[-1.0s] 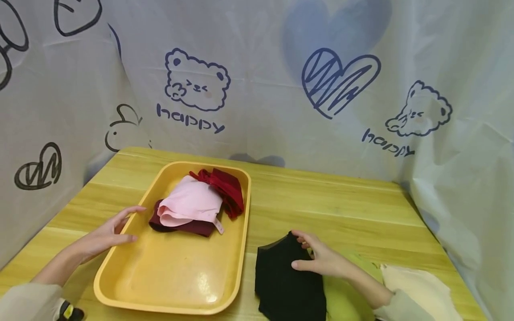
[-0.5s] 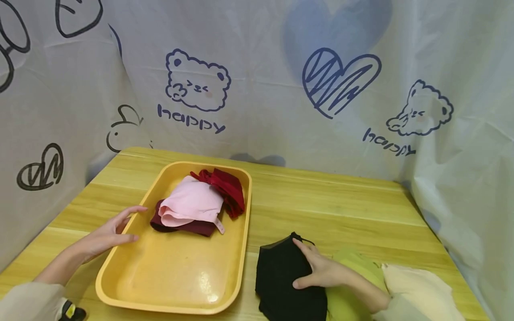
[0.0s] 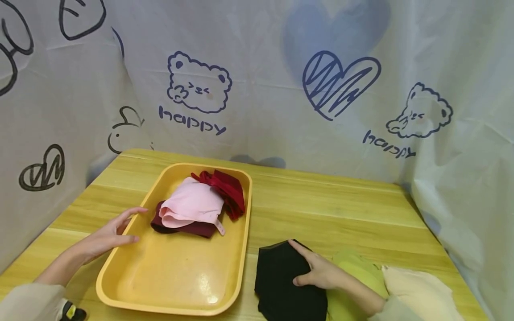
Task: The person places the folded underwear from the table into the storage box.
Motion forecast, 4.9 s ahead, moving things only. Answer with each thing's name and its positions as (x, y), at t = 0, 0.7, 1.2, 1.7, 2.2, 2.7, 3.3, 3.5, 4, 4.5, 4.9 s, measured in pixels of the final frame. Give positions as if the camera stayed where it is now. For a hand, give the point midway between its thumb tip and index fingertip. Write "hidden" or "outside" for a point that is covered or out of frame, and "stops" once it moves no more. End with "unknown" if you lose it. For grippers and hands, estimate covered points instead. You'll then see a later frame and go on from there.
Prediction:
black folded bra: (290, 282) (289, 275) (294, 248) (288, 227) (260, 221) (234, 226) (207, 245) (202, 251) (192, 260) (191, 262) (189, 265)
right hand: (287, 252) (288, 243) (298, 223) (295, 206) (270, 198) (245, 202) (216, 218) (210, 224) (197, 235) (193, 240) (191, 245)

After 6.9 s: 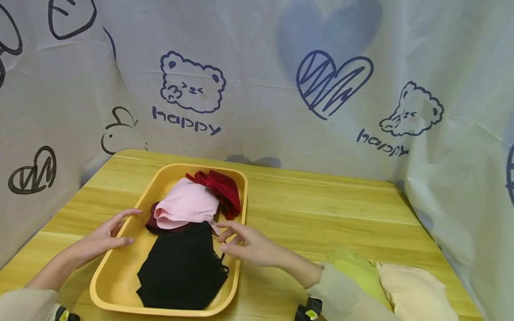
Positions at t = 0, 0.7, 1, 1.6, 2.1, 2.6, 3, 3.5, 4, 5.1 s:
right hand: (218, 232) (249, 228) (260, 229) (281, 227) (294, 229) (306, 232) (314, 234) (323, 237) (332, 239) (349, 249)

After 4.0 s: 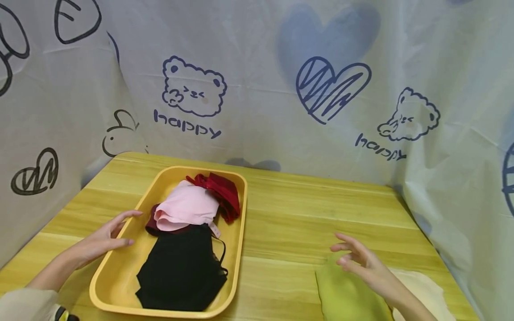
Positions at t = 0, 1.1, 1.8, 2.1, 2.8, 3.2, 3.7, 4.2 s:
lime green folded bra: (351, 291) (351, 291) (354, 288) (355, 286) (346, 265) (333, 254) (313, 247) (295, 240)
right hand: (331, 241) (348, 252) (349, 268) (348, 265) (338, 238) (329, 228) (315, 223) (300, 216)

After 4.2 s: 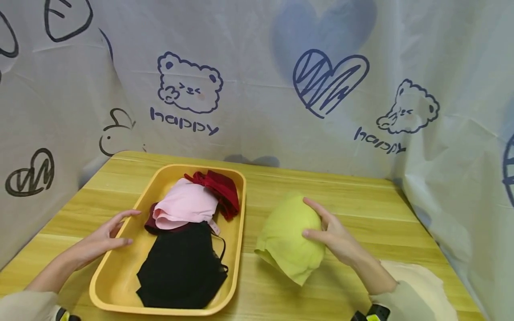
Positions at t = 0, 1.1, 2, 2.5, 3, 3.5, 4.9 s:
lime green folded bra: (292, 238) (239, 230) (203, 240) (188, 253) (180, 261) (175, 265) (182, 263)
right hand: (299, 212) (247, 202) (211, 210) (197, 223) (186, 235) (182, 244) (235, 221)

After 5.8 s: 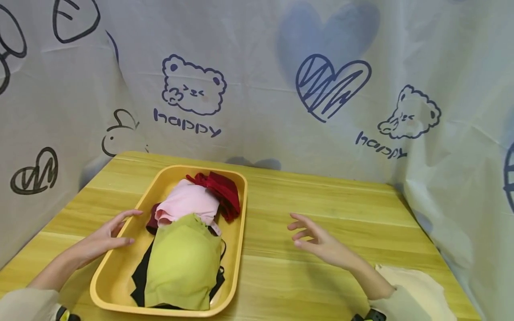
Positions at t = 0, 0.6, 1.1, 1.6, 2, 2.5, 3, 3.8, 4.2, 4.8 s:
cream folded bra: (417, 290) (417, 290) (417, 290) (417, 290) (417, 290) (417, 290) (417, 290) (417, 290) (409, 302) (403, 297)
right hand: (288, 223) (311, 230) (330, 231) (343, 234) (353, 236) (367, 239) (383, 241) (403, 264) (404, 274) (391, 262)

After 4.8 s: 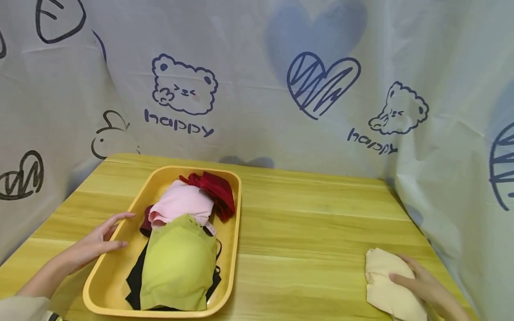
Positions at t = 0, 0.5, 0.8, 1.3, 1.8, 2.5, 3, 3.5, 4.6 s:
cream folded bra: (394, 285) (363, 263) (345, 247) (320, 242) (289, 232) (244, 229) (212, 236) (186, 250) (168, 266)
right hand: (385, 256) (358, 233) (339, 221) (318, 215) (290, 204) (249, 202) (219, 209) (196, 222) (176, 244)

